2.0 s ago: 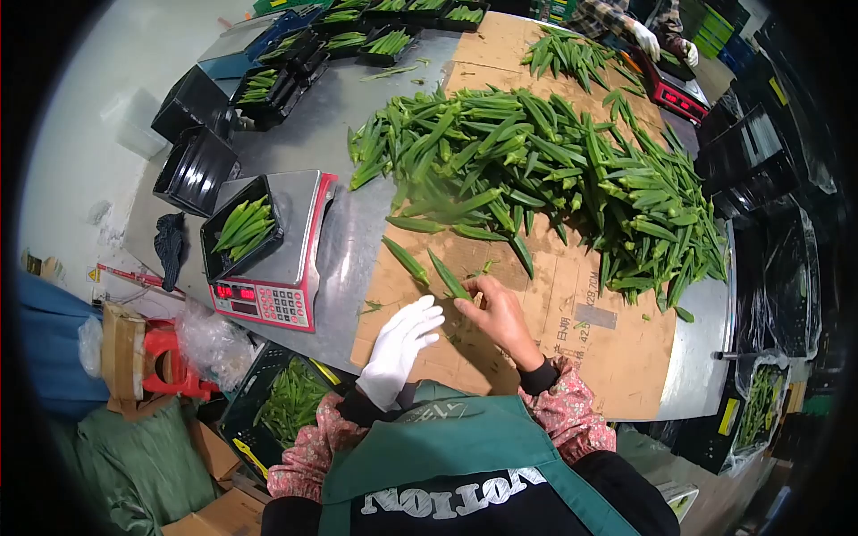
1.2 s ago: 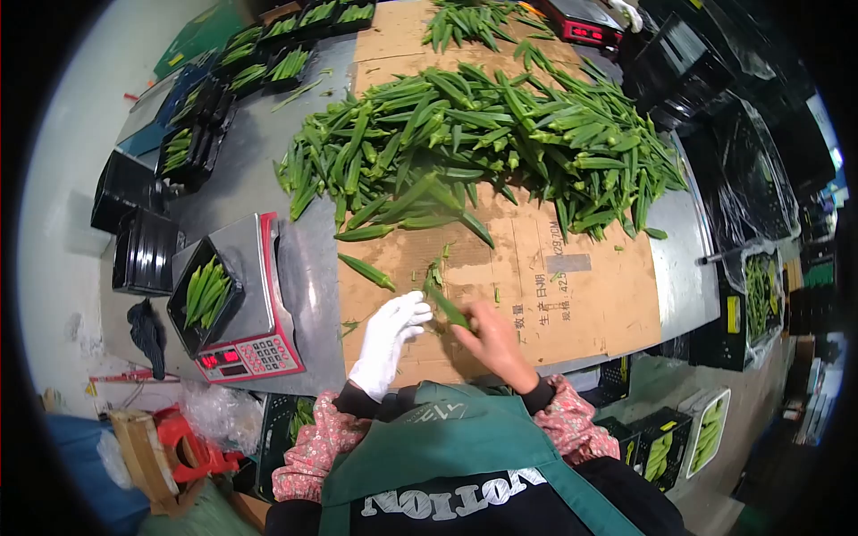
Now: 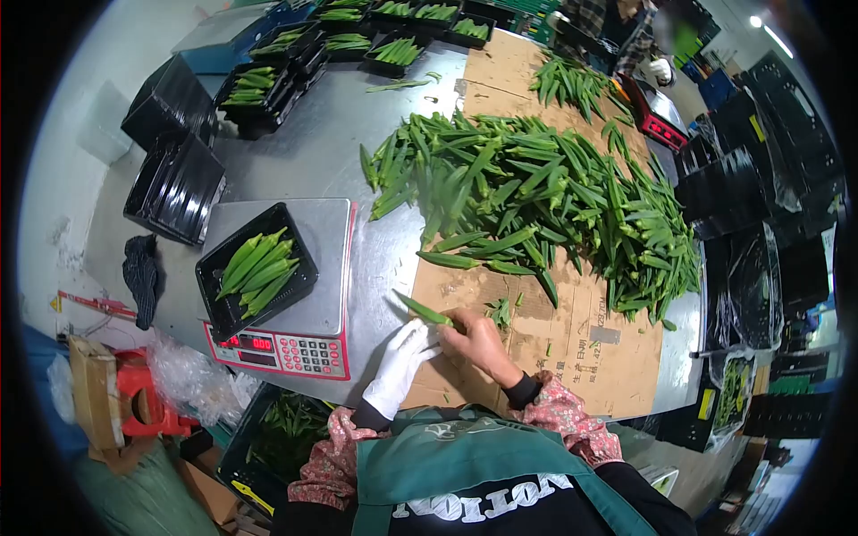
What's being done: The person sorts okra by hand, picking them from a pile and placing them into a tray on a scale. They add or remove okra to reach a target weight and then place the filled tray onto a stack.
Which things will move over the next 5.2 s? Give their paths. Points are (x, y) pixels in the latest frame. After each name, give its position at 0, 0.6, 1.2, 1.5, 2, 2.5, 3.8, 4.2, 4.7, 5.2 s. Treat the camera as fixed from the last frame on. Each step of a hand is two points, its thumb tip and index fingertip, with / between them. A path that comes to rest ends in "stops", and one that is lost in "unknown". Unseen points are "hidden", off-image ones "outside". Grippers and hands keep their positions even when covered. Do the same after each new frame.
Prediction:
green okra pod: (424, 310) (390, 332) (396, 340) (398, 339) (413, 347) (396, 351) (402, 342) (405, 341) (411, 352) (389, 347)
green okra pod: (446, 260) (434, 277) (415, 329) (418, 329) (433, 336) (414, 338) (421, 333) (428, 328) (431, 332) (419, 325)
pair of green okra pods: hidden hidden hidden hidden (501, 262) (492, 255) (526, 271) (459, 307) (452, 316) (439, 314)
left hand: (416, 330)/(426, 317) (389, 319)/(407, 314) (399, 321)/(414, 317) (414, 326)/(422, 320) (427, 334)/(436, 327) (407, 337)/(416, 330) (412, 330)/(424, 324) (417, 332)/(427, 318) (408, 329)/(427, 319) (401, 342)/(416, 330)
right hand: (443, 329)/(446, 319) (446, 289)/(452, 278) (515, 251)/(512, 238) (510, 264)/(511, 250) (513, 283)/(521, 268) (503, 280)/(507, 267) (532, 255)/(524, 251) (447, 320)/(444, 304) (446, 340)/(442, 313) (408, 368)/(414, 313)

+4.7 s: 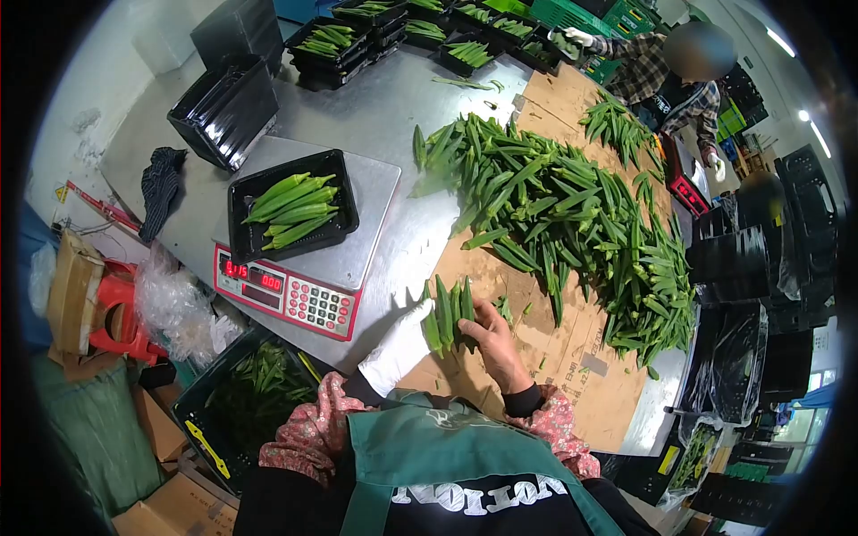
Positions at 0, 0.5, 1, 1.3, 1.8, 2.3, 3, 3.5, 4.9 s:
green okra pod: (430, 322) (419, 308) hidden hidden hidden hidden hidden hidden hidden
pair of green okra pods: (461, 308) (452, 301) (299, 188) (298, 201) (294, 203) (294, 203) hidden hidden hidden
green okra pod: hidden hidden hidden hidden hidden hidden (509, 246) (496, 314) (459, 316)
left hand: (428, 303)/(446, 298) (417, 313)/(434, 306) (318, 268)/(341, 245) (348, 290)/(380, 279) (405, 291)/(439, 294) (408, 314)/(431, 306) (439, 345)/(452, 339) (452, 343)/(459, 332) (443, 316)/(454, 305)
right hand: (460, 323)/(461, 297) (420, 339)/(440, 288) (275, 215)/(253, 177) (271, 202)/(257, 172) (517, 271)/(514, 275) (480, 288)/(478, 285) (509, 265)/(507, 247) (527, 312)/(524, 306) (496, 319)/(485, 333)

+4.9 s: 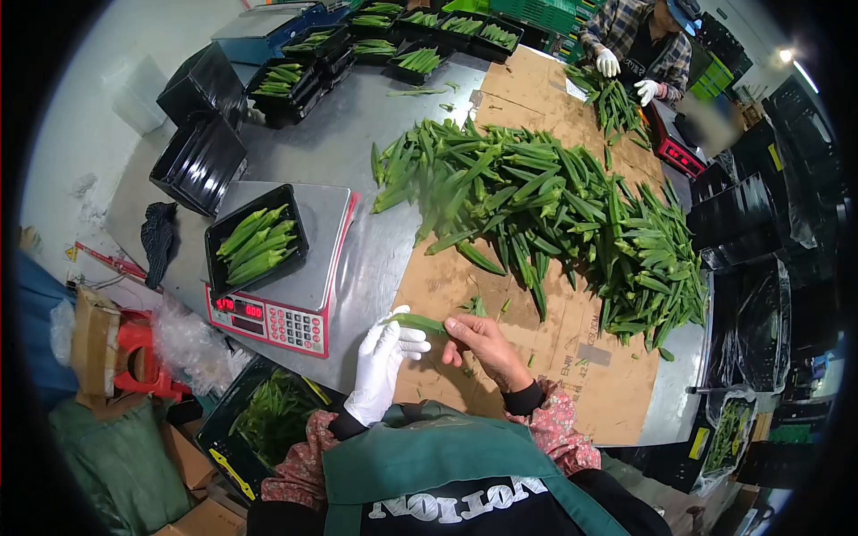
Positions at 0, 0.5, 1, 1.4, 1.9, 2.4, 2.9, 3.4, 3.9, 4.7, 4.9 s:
black plastic tray of okra: (256, 241) (256, 241) (256, 241) (256, 241) (256, 241) (256, 241) (256, 241) (256, 241) (260, 240) (370, 56) (318, 49)
green okra pod: (418, 323) (458, 274) (462, 238) hidden hidden hidden hidden hidden hidden hidden hidden
green okra pod: hidden hidden (386, 204) (397, 201) (386, 246) (266, 243) (259, 250) (259, 250) hidden hidden hidden
left hand: (391, 324)/(407, 313) (391, 325)/(404, 314) (369, 314)/(384, 308) (378, 301)/(394, 294) (383, 313)/(398, 307) (363, 324)/(375, 313) (340, 326)/(353, 315) (200, 322)/(224, 313) (205, 264)/(201, 250) (200, 266)/(201, 263) (199, 264)/(200, 262)
right hand: (449, 322)/(442, 338) (477, 274)/(478, 270) (388, 208)/(379, 195) (387, 207)/(379, 191) (392, 235)/(391, 224) (254, 244)/(255, 230) (332, 230)/(332, 220) (332, 208)/(335, 206) (301, 229)/(312, 212) (394, 59)/(398, 57) (341, 48)/(344, 48)

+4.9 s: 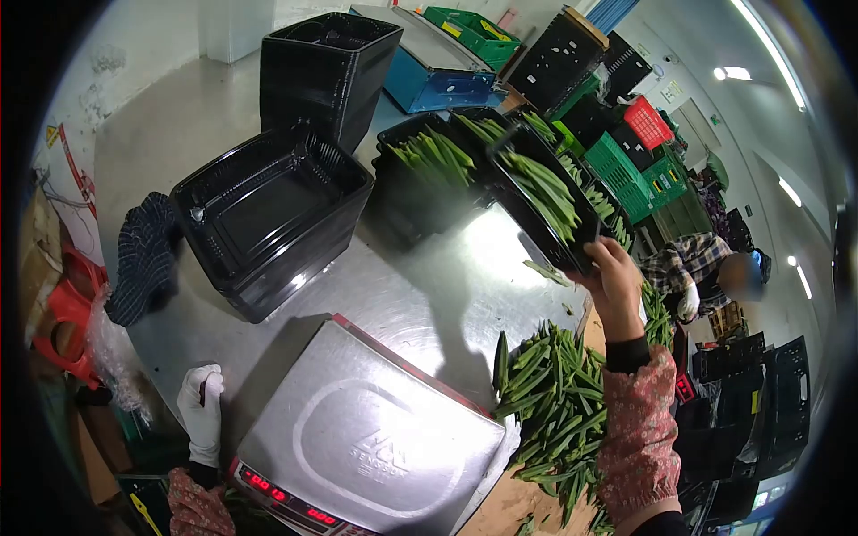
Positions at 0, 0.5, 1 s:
black plastic tray of okra: (543, 196) (595, 175) (574, 250)
right hand: (590, 245)/(587, 241) (623, 221)/(621, 223) (596, 283)/(594, 285)

